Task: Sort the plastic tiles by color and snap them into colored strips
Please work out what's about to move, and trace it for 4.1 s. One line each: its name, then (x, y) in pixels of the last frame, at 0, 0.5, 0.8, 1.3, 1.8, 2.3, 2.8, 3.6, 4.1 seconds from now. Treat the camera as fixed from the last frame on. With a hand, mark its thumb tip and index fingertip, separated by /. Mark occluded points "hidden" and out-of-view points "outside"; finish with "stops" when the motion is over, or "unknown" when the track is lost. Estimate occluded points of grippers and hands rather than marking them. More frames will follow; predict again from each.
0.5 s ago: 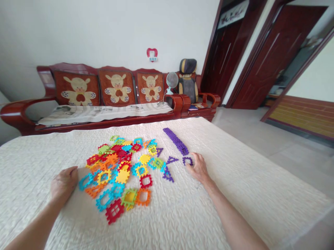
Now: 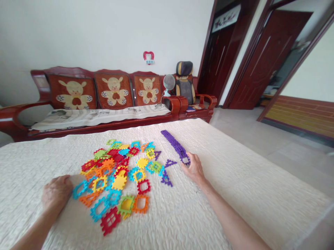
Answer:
purple plastic tile: hidden hidden hidden hidden hidden hidden (124, 156) (160, 153) (158, 154)
left hand: (70, 179)/(70, 177) (69, 179)/(70, 177) (69, 179)/(70, 177) (69, 179)/(71, 177) (67, 177)/(71, 174) (66, 178)/(71, 175) (66, 177)/(72, 175) (70, 186)/(75, 180) (70, 186)/(76, 180)
right hand: (183, 162)/(186, 153) (182, 157)/(185, 149) (182, 157)/(185, 149) (181, 157)/(185, 149) (180, 156)/(183, 148) (127, 158)/(126, 160) (125, 157)/(123, 159) (163, 152)/(159, 150) (157, 157)/(161, 152)

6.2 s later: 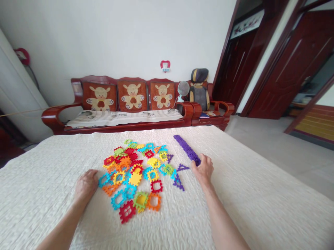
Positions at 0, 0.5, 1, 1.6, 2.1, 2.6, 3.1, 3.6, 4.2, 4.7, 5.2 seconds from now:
purple triangle tile: (170, 158) (170, 157) (177, 154) (200, 165) (197, 164) (195, 161) (195, 160) (195, 160) (203, 168) stops
purple triangle tile: (182, 167) (182, 167) (182, 167) (182, 167) (182, 167) (182, 167) (182, 167) (182, 167) (182, 167) (181, 165) (190, 161)
right hand: (194, 161)/(200, 154) (169, 161)/(169, 153) (175, 156)/(177, 151) (197, 164)/(200, 161) (195, 164)/(201, 159) (193, 162)/(200, 156) (193, 161)/(199, 156) (193, 161)/(200, 155) (178, 169)/(181, 165) (180, 170)/(181, 163) (188, 164)/(189, 157)

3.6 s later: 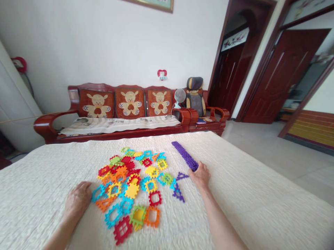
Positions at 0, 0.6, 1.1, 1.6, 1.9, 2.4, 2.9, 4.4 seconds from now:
purple triangle tile: (195, 168) (203, 177) (203, 177) (203, 177) hidden hidden hidden hidden
purple triangle tile: (182, 176) (181, 175) (181, 174) (189, 169) (200, 174) (198, 173) (203, 179) (203, 179)
purple triangle tile: (178, 194) (178, 194) (178, 194) (178, 194) (178, 194) (178, 194) (177, 195) (181, 181)
right hand: (193, 169)/(199, 162) (177, 179)/(180, 173) (179, 179)/(180, 172) (187, 173)/(188, 165) (198, 174)/(200, 167) (197, 175)/(200, 166) (175, 186)/(173, 179) (180, 187)/(178, 175)

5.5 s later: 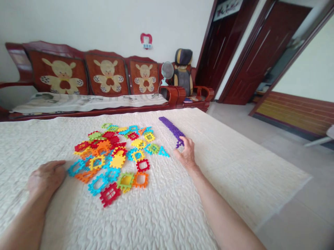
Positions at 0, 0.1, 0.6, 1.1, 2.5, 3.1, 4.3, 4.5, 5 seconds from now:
purple triangle tile: (180, 143) (186, 146) (187, 147) (190, 147) hidden hidden hidden hidden hidden
red solid square tile: hidden hidden hidden hidden hidden hidden (110, 126) (130, 120) (149, 122)
green window tile: (153, 148) (153, 148) (153, 148) (153, 148) (128, 135) (130, 139) stops
yellow solid square tile: (139, 144) (139, 144) (139, 144) (139, 144) (121, 135) (117, 140) stops
left hand: (62, 167)/(63, 164) (62, 167)/(63, 164) (63, 167)/(65, 163) (59, 161)/(65, 158) (65, 149)/(71, 148) stops
right hand: (177, 150)/(180, 138) (183, 148)/(187, 138) (185, 150)/(189, 141) (167, 152)/(166, 143) (126, 142)/(126, 129) (139, 129)/(137, 125) (113, 125)/(111, 127) (133, 119)/(131, 116) (149, 124)/(151, 122)

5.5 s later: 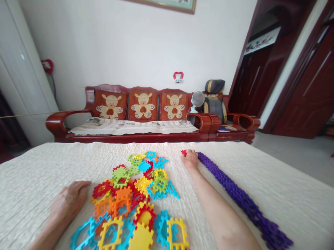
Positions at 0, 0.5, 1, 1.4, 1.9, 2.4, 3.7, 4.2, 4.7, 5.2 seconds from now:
red solid square tile: hidden hidden hidden (135, 181) (136, 178) (140, 176) (178, 168) (179, 167) (186, 150) (186, 152)
left hand: (85, 189)/(90, 185) (86, 189)/(91, 185) (86, 187)/(92, 184) (85, 188)/(93, 183) (90, 191)/(99, 188) stops
right hand: (185, 155)/(186, 153) (185, 155)/(186, 154) (165, 156)/(164, 157) (137, 175)/(134, 176) (136, 183)/(133, 179) (144, 174)/(137, 177) (182, 172)/(180, 162) (177, 169)/(180, 159) (185, 153)/(188, 150) (185, 154)/(188, 152)

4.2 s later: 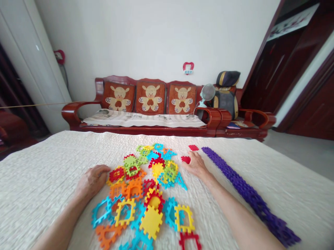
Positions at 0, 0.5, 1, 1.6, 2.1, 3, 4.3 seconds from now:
red solid square tile: (186, 160) (194, 144) (194, 146) stops
red square tile: (157, 162) (157, 162) (157, 162) (157, 162) (157, 161) (158, 152) (185, 150)
right hand: (184, 162)/(187, 153) (192, 147)/(195, 144) (193, 148)/(196, 146) (191, 147)/(194, 146) (158, 161)/(156, 159) (158, 158)/(154, 148) (186, 154)/(187, 148)

